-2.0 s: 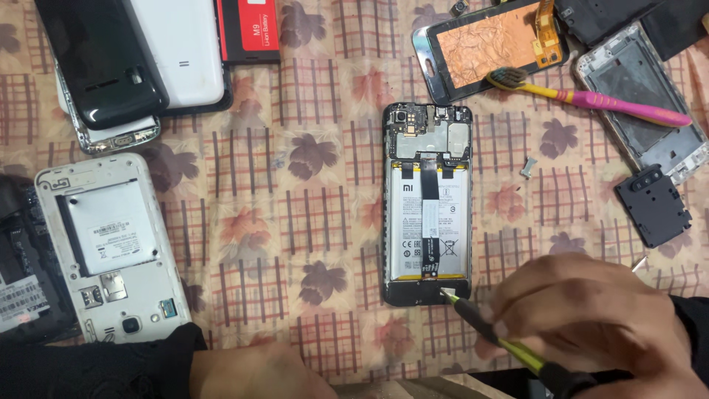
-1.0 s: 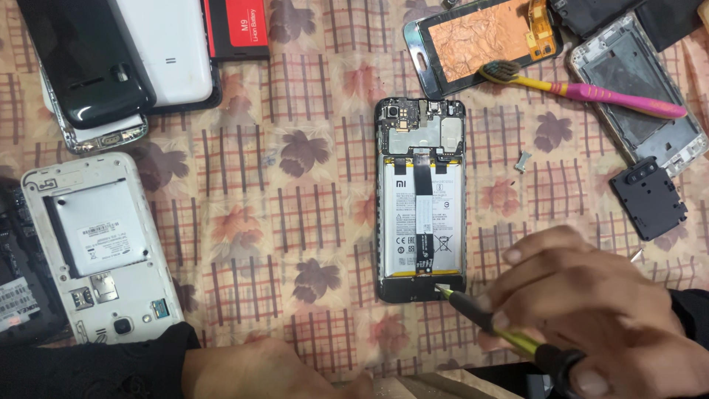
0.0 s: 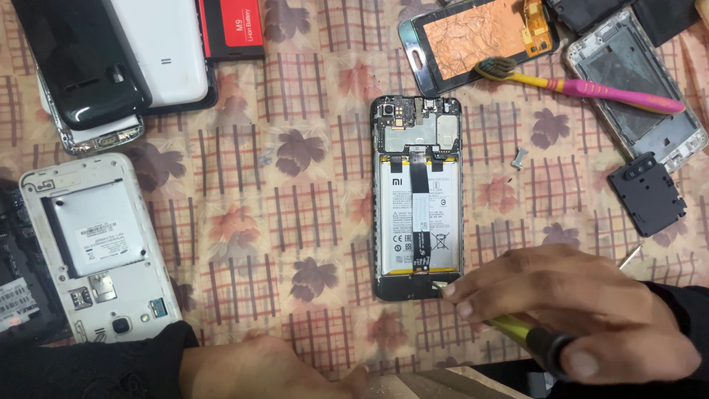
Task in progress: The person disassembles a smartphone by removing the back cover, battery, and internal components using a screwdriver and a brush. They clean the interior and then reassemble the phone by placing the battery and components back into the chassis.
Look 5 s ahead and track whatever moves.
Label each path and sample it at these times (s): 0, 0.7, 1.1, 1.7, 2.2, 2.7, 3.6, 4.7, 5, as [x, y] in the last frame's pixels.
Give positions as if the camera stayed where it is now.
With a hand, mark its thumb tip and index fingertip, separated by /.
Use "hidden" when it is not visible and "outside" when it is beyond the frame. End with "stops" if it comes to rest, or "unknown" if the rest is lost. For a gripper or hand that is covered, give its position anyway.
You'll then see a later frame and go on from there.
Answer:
green and black screwdriver: [507, 325] [536, 366] [524, 354] [519, 352] [515, 352] [514, 357] [496, 348] [494, 337] [505, 344]
left hand: [349, 381]/[368, 360] [406, 346]/[410, 302] [389, 293]/[395, 280] [374, 285]/[392, 262] [312, 317]/[304, 313] [314, 326]/[304, 319] [301, 282]/[303, 268] [368, 368]/[387, 320] [372, 366]/[387, 316]
right hand: [582, 368]/[566, 344] [575, 381]/[527, 357] [600, 364]/[506, 341] [576, 349]/[509, 340] [618, 348]/[523, 340] [504, 352]/[493, 330] [476, 356]/[491, 325] [493, 371]/[535, 343] [495, 354]/[542, 338]

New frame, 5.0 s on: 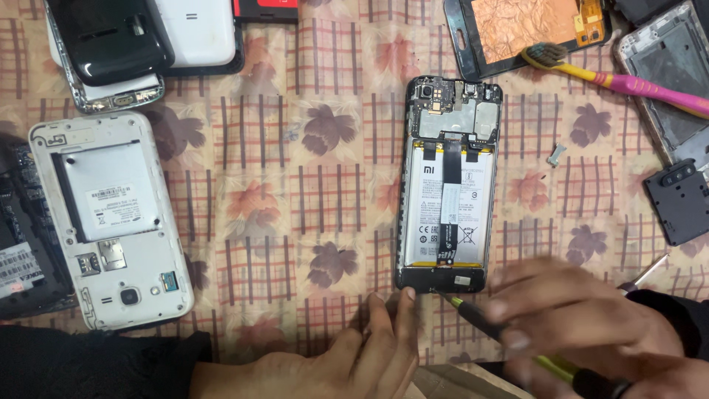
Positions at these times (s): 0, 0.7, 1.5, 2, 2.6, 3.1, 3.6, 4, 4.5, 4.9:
green and black screwdriver: [534, 357] [514, 354] [545, 355] [545, 366] [532, 367] [561, 335] [560, 331] [552, 328] [529, 336] [528, 334]
left hand: [384, 365]/[404, 315] [382, 365]/[408, 315] [379, 361]/[406, 315] [382, 365]/[398, 312] [399, 338]/[412, 304] [316, 275]/[321, 248] [302, 285]/[314, 258] [396, 376]/[390, 311] [388, 346]/[404, 299] [389, 360]/[403, 302]
right hand: [519, 364]/[580, 356] [551, 363]/[525, 330] [537, 369]/[501, 330] [544, 362]/[522, 339] [584, 385]/[575, 372] [529, 313]/[547, 314] [532, 314]/[535, 315] [535, 321]/[533, 305] [567, 370]/[555, 314] [489, 351]/[528, 312]

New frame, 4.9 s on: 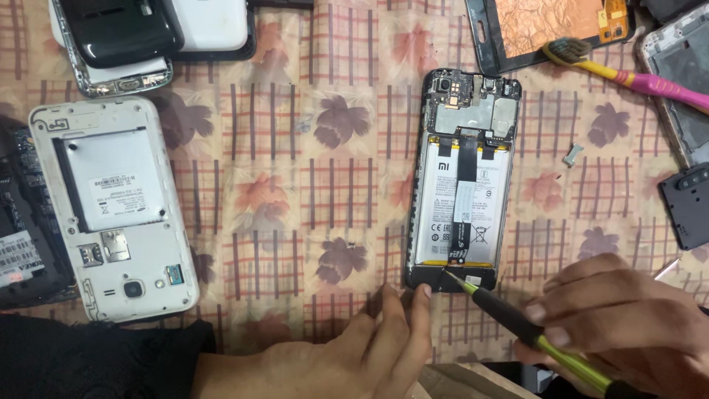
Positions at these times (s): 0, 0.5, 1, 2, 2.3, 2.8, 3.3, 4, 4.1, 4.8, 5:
green and black screwdriver: [545, 344] [543, 337] [549, 347] [582, 366] [574, 369] [553, 359] [578, 363] [580, 363] [567, 359] [516, 361] [501, 350]
left hand: [399, 364]/[415, 305] [401, 351]/[410, 300] [410, 306]/[415, 267] [411, 312]/[420, 277] [418, 329]/[421, 264] [418, 323]/[410, 284] [414, 331]/[419, 266] [419, 328]/[410, 266] [418, 323]/[414, 261] [420, 324]/[429, 275] [424, 324]/[433, 274]
right hand: [502, 359]/[548, 322] [549, 360]/[581, 330] [595, 374]/[572, 344] [588, 384]/[572, 343] [596, 383]/[543, 334] [588, 383]/[594, 372] [539, 360]/[547, 340] [516, 362]/[557, 352] [520, 347]/[558, 342] [533, 368]/[537, 359] [512, 381]/[540, 340]

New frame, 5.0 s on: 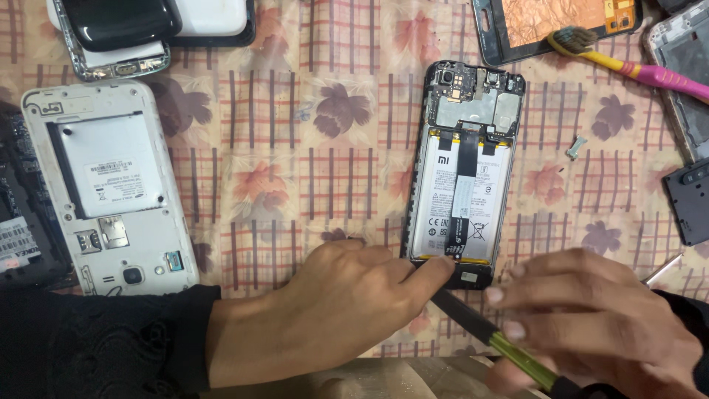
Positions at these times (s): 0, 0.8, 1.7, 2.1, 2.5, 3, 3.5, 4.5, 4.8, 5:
green and black screwdriver: [498, 341] [499, 266] [533, 253] [524, 260] [523, 258] [518, 261] [510, 246] [603, 300] [606, 312] [642, 334]
black loudspeaker module: [463, 276] [461, 286] [397, 182] [370, 215] [377, 197] [377, 200] [362, 189] [373, 189] hidden hidden
left hand: [423, 315]/[432, 265] [412, 300]/[428, 262] [300, 169]/[335, 153] [326, 193]/[346, 176] [332, 197]/[350, 182] [329, 202]/[342, 203] [318, 205]/[304, 217] [325, 205]/[315, 206] [350, 227]/[376, 183] [415, 242]/[465, 166]
right hand: [509, 372]/[538, 331] [482, 311]/[484, 250] [503, 274]/[509, 237] [491, 276]/[499, 238] [495, 272]/[501, 236] [496, 269]/[500, 229] [501, 260]/[512, 218] [576, 312]/[622, 302] [558, 303]/[528, 282] [581, 328]/[529, 318]

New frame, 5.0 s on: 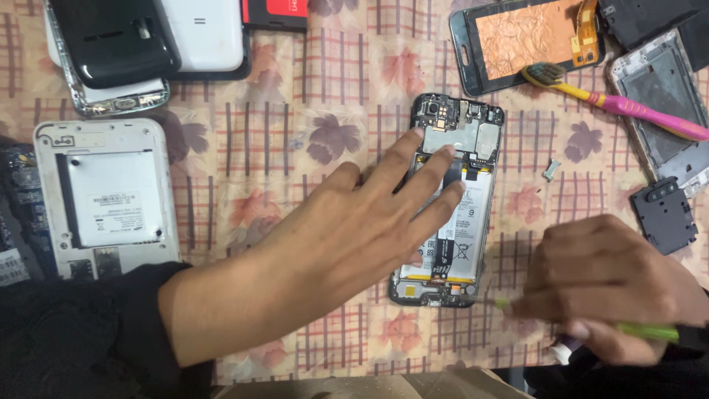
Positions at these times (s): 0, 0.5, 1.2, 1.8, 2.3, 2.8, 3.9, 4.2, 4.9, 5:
green and black screwdriver: [615, 325] [523, 324] [572, 239] [516, 234] [538, 225] [559, 223] [586, 223] [674, 176] [623, 172] [604, 187]
white Mi battery: [456, 227] [456, 227] [456, 227] [456, 227] [456, 227] [456, 227] [459, 236] [465, 236] [620, 246] [486, 237]
left hand: [407, 247]/[451, 175] [374, 222]/[458, 166] [387, 187]/[443, 137] [422, 217]/[438, 143] [416, 215]/[432, 144] [428, 282]/[439, 158] [446, 277]/[454, 187] [458, 292]/[467, 183] [512, 243]/[572, 241] [472, 172]/[528, 154]
right hand: [561, 321]/[514, 315] [533, 349]/[519, 319] [547, 224]/[563, 220] [520, 228]/[504, 236] [523, 248]/[531, 227] [548, 276]/[530, 223] [576, 276]/[531, 220] [676, 176]/[653, 196] [592, 188]/[611, 168] [571, 178]/[581, 159]

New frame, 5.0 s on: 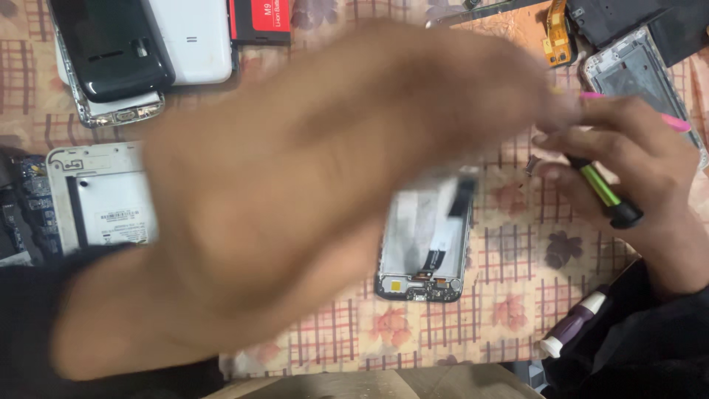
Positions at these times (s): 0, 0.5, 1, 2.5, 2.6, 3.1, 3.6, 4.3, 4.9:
green and black screwdriver: [587, 172] [541, 209] [536, 210] [536, 117] [548, 117] [586, 113] [567, 138] [567, 159] [567, 159]
white Mi battery: [427, 205] [283, 49] hidden [296, 41] stops
phone motherboard: [441, 130] [441, 130] [441, 130] [460, 139] [468, 143] [386, 69] [347, 70] [350, 78] [350, 78]
pink and yellow toothbrush: [593, 96] [593, 96] [593, 96] [593, 96] [593, 96] [593, 96] [593, 96] [596, 89] [496, 147]
black ribbon cable with white label: [445, 233] [445, 233] [445, 233] [445, 233] [445, 233] [445, 233] [445, 233] [435, 183] [365, 222]
left hand: [425, 151]/[473, 130] outside/[262, 7] unknown
right hand: [556, 165]/[563, 146] [518, 209]/[514, 202] [512, 212]/[507, 201] [483, 173]/[521, 123] [487, 167]/[532, 129] [567, 133]/[549, 128] [551, 168]/[580, 155] [591, 110]/[610, 92] [527, 160]/[540, 163]

